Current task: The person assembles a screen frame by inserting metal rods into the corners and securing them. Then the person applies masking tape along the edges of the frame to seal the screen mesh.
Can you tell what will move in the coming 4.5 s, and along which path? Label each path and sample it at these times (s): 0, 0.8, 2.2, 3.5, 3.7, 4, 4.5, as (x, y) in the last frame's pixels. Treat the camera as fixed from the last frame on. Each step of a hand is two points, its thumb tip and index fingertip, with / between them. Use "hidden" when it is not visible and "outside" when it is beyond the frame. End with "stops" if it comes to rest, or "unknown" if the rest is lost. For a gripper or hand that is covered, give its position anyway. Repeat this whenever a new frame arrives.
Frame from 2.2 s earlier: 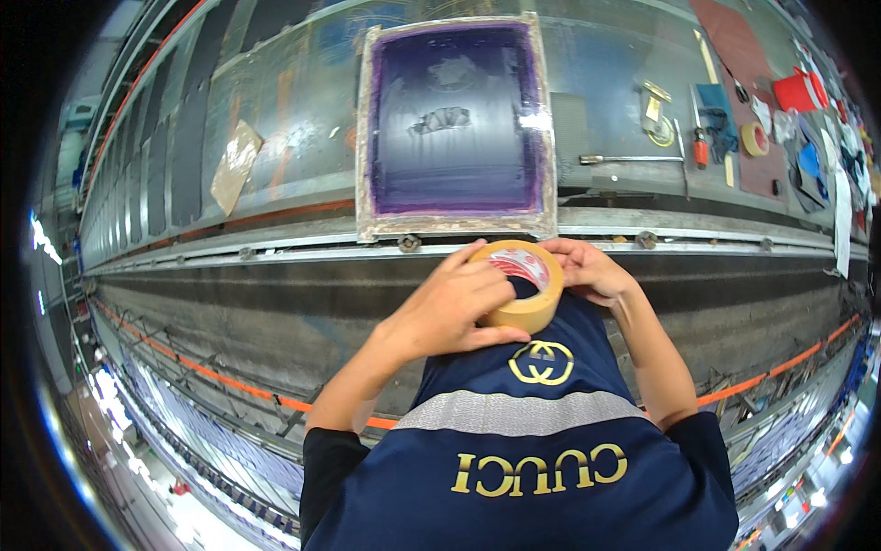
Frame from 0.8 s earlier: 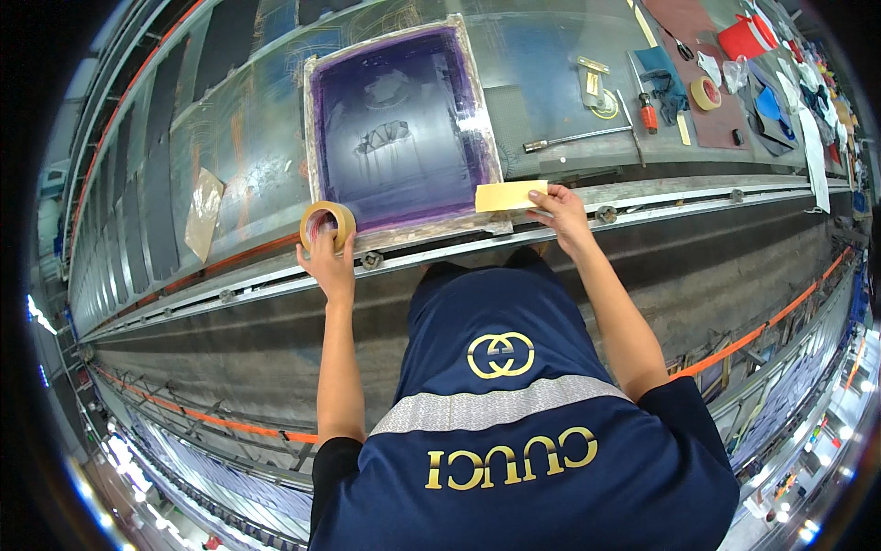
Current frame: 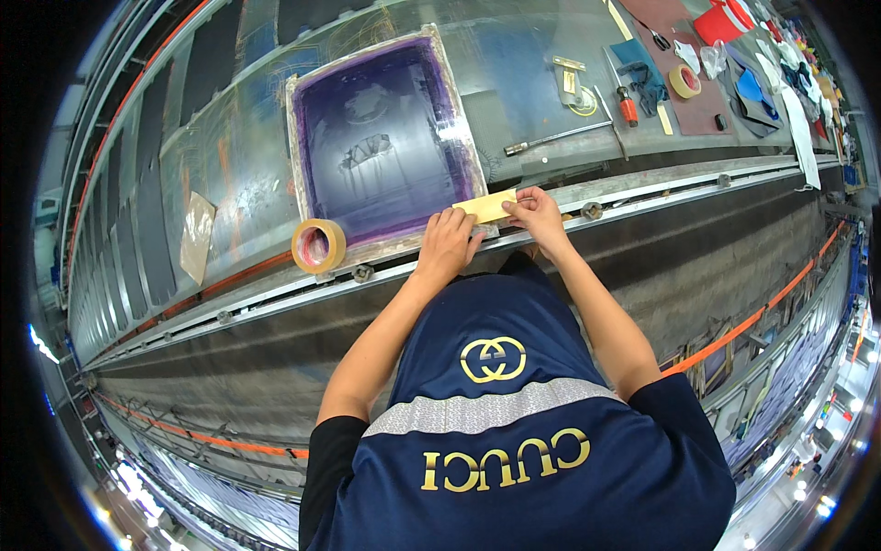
roll of tan tape: (318, 245) (318, 245) (318, 245) (318, 245) (318, 245) (318, 245) (340, 237)
strip of yellow tape: (486, 208) (466, 207) (469, 210) (489, 212) (486, 213) (477, 212) hidden
left hand: (482, 236)/(474, 220) (474, 223)/(466, 221) (480, 226)/(468, 219) (480, 260)/(492, 216) (477, 260)/(491, 214) (439, 230)/(409, 193) (355, 259)/(350, 240)
right hand: (505, 204)/(512, 200) (673, 504)/(673, 509) (489, 219)/(488, 210) (495, 210)/(506, 207) (494, 211)/(505, 207) (504, 203)/(516, 183) (425, 220)/(408, 194)

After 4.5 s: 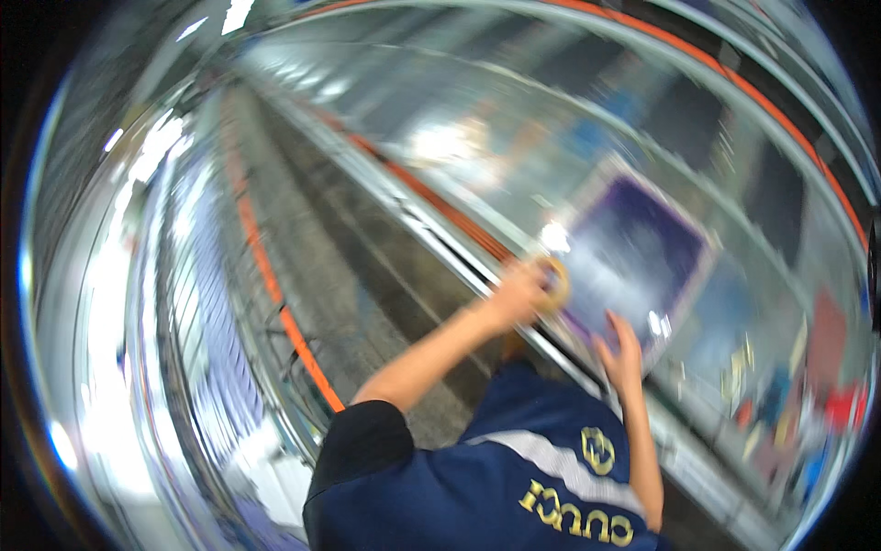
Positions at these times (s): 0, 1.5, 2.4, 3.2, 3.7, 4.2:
roll of tan tape: (551, 284) (519, 314) (513, 239) (576, 240) stops
piece of yellow tape: hidden (568, 323) (687, 329) (579, 341) (577, 325) (584, 316)
left hand: (539, 305)/(552, 292) (541, 328)/(530, 312) (513, 225)/(514, 233) (569, 349)/(584, 312) (576, 337)/(583, 299) (573, 342)/(572, 302)
right hand: (604, 341)/(615, 317) (600, 328)/(598, 316) (694, 353)/(692, 352) (581, 343)/(585, 340) (582, 328)/(589, 320) (581, 331)/(595, 312)

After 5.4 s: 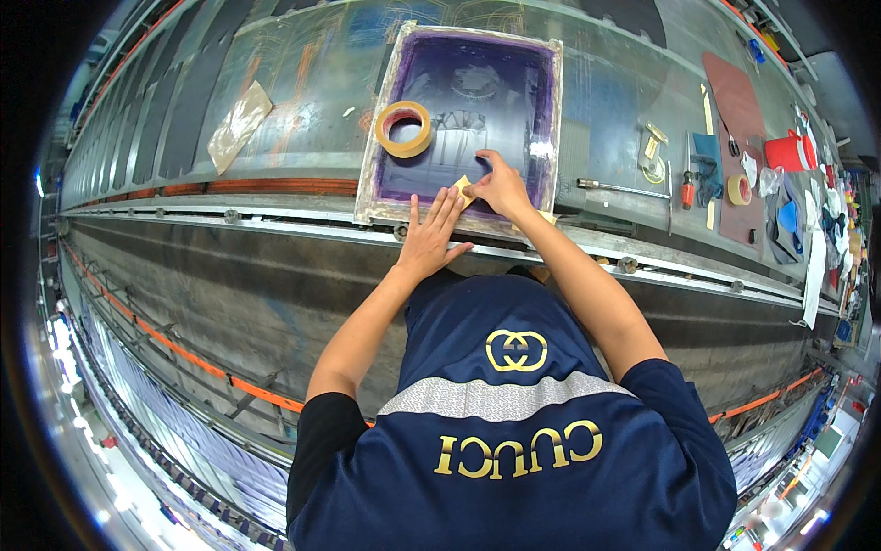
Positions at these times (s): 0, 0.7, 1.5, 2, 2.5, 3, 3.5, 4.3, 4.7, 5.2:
piece of yellow tape: (463, 191) (457, 222) (496, 216) (500, 223) (504, 275) (523, 248) (524, 237) (525, 248) (525, 243) (516, 237)
left hand: (471, 246)/(460, 197) (453, 236)/(461, 224) (482, 223)/(464, 206) (484, 222)/(456, 202) (497, 250)/(498, 213) (507, 266)/(506, 247) (506, 257)/(501, 245) (506, 267)/(503, 254) (507, 252)/(501, 244) (506, 240)/(511, 230)
right hand: (468, 191)/(480, 158) (480, 226)/(474, 196) (509, 229)/(516, 207) (505, 233)/(504, 215) (522, 275)/(511, 267) (534, 262)/(529, 251) (529, 261)/(533, 247) (529, 272)/(541, 262) (531, 257)/(544, 231) (526, 252)/(523, 242)

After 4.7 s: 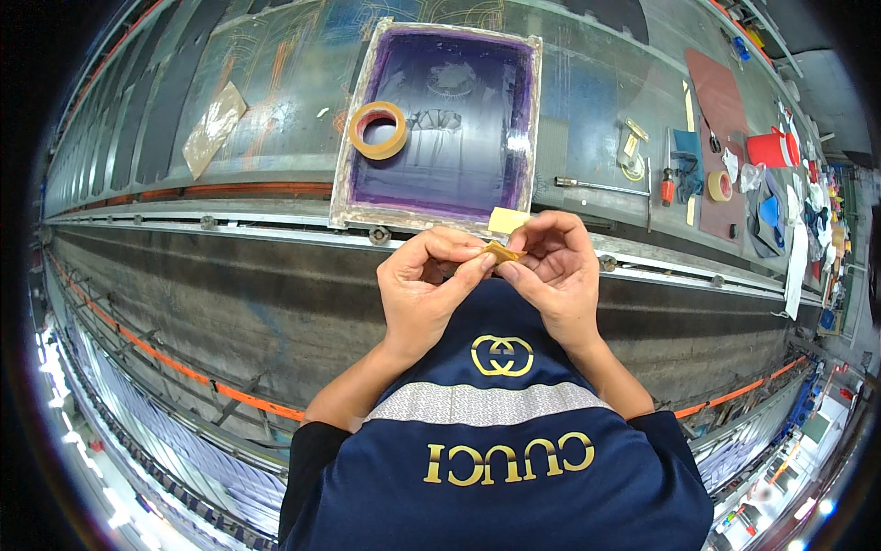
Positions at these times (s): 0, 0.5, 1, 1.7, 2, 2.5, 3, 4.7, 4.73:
roll of tan tape: (377, 129) (377, 129) (377, 129) (377, 129) (377, 129) (377, 129) (377, 129) (476, 293) (472, 291)
piece of yellow tape: (501, 253) (492, 246) (487, 241) (505, 261) (493, 261) (484, 258) (468, 244) hidden hidden
left hand: (483, 263)/(476, 255) (481, 249)/(487, 238) (475, 243)/(475, 234) (473, 251)/(481, 227) (486, 291)/(484, 272) (473, 281)/(459, 278) (462, 252)/(442, 211) (478, 356)/(486, 304) (476, 347)/(482, 306)
right hand: (507, 268)/(520, 241) (502, 262)/(499, 251) (497, 256)/(494, 243) (512, 281)/(514, 271) (501, 287)/(505, 274) (492, 282)/(495, 266) (483, 254)/(488, 227) (517, 318)/(491, 278) (515, 315)/(487, 271)

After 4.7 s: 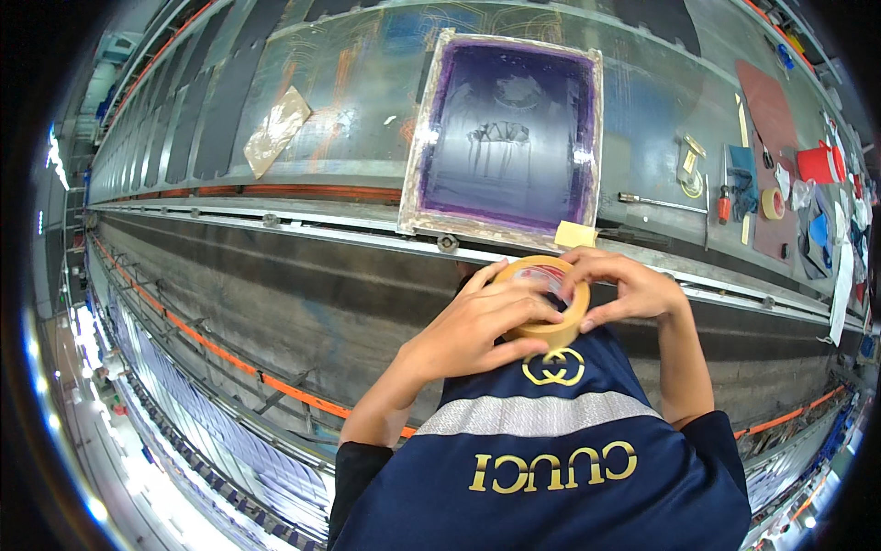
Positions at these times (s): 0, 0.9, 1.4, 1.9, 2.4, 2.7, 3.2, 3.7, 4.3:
roll of tan tape: (542, 302) (495, 255) (467, 268) (461, 264) (347, 184) (351, 190) stops
purple mesh screen frame: (508, 136) (508, 136) (508, 136) (508, 136) (508, 136) (512, 138) (525, 139) (531, 144) (532, 150)
strip of yellow tape: hidden (556, 266) (520, 267) (521, 267) (667, 167) (619, 192) (619, 188) (621, 196) (616, 199)
left hand: (545, 356)/(553, 317) (524, 282)/(513, 250) (473, 253)/(472, 243) (472, 248)/(465, 231) (361, 190)/(347, 176) (406, 186)/(396, 182) (430, 182)/(420, 190) (438, 191)/(427, 194) (580, 272)/(606, 239)
right hand: (582, 327)/(558, 284) (590, 264)/(595, 255) (565, 254)/(569, 258) (568, 257)/(573, 260) (697, 208)/(686, 200) (645, 229)/(639, 222) (645, 216)/(639, 206) (640, 214)/(641, 219) (637, 201)/(636, 206)

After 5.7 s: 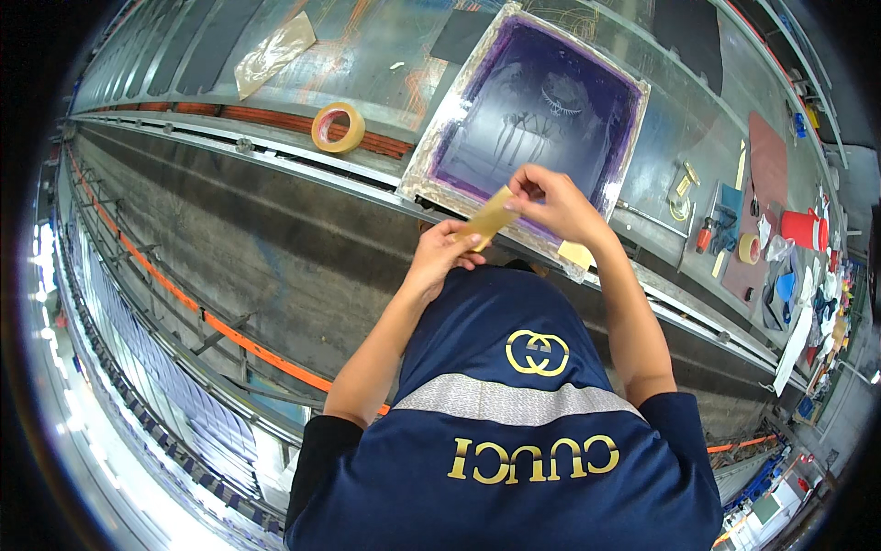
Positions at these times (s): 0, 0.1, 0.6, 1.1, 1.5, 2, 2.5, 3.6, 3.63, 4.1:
strip of yellow tape: (486, 220) (475, 212) (446, 201) (444, 202) (444, 202) (447, 202) (449, 201) (470, 164) stops
left hand: (478, 238)/(474, 232) (463, 237)/(459, 232) (436, 227)/(430, 232) (434, 225)/(429, 234) (433, 226)/(429, 235) (437, 227)/(432, 236) (433, 225)/(433, 232) (463, 542)/(471, 542) (467, 523)/(475, 521) (443, 202)/(447, 194)
right hand: (509, 207)/(518, 196) (495, 193)/(502, 182) (461, 174)/(467, 161) (459, 177)/(466, 168) (458, 178)/(466, 168) (460, 179)/(471, 163) (474, 181)/(475, 159) (476, 172)/(476, 183) (477, 173)/(476, 184) (470, 175)/(465, 180)

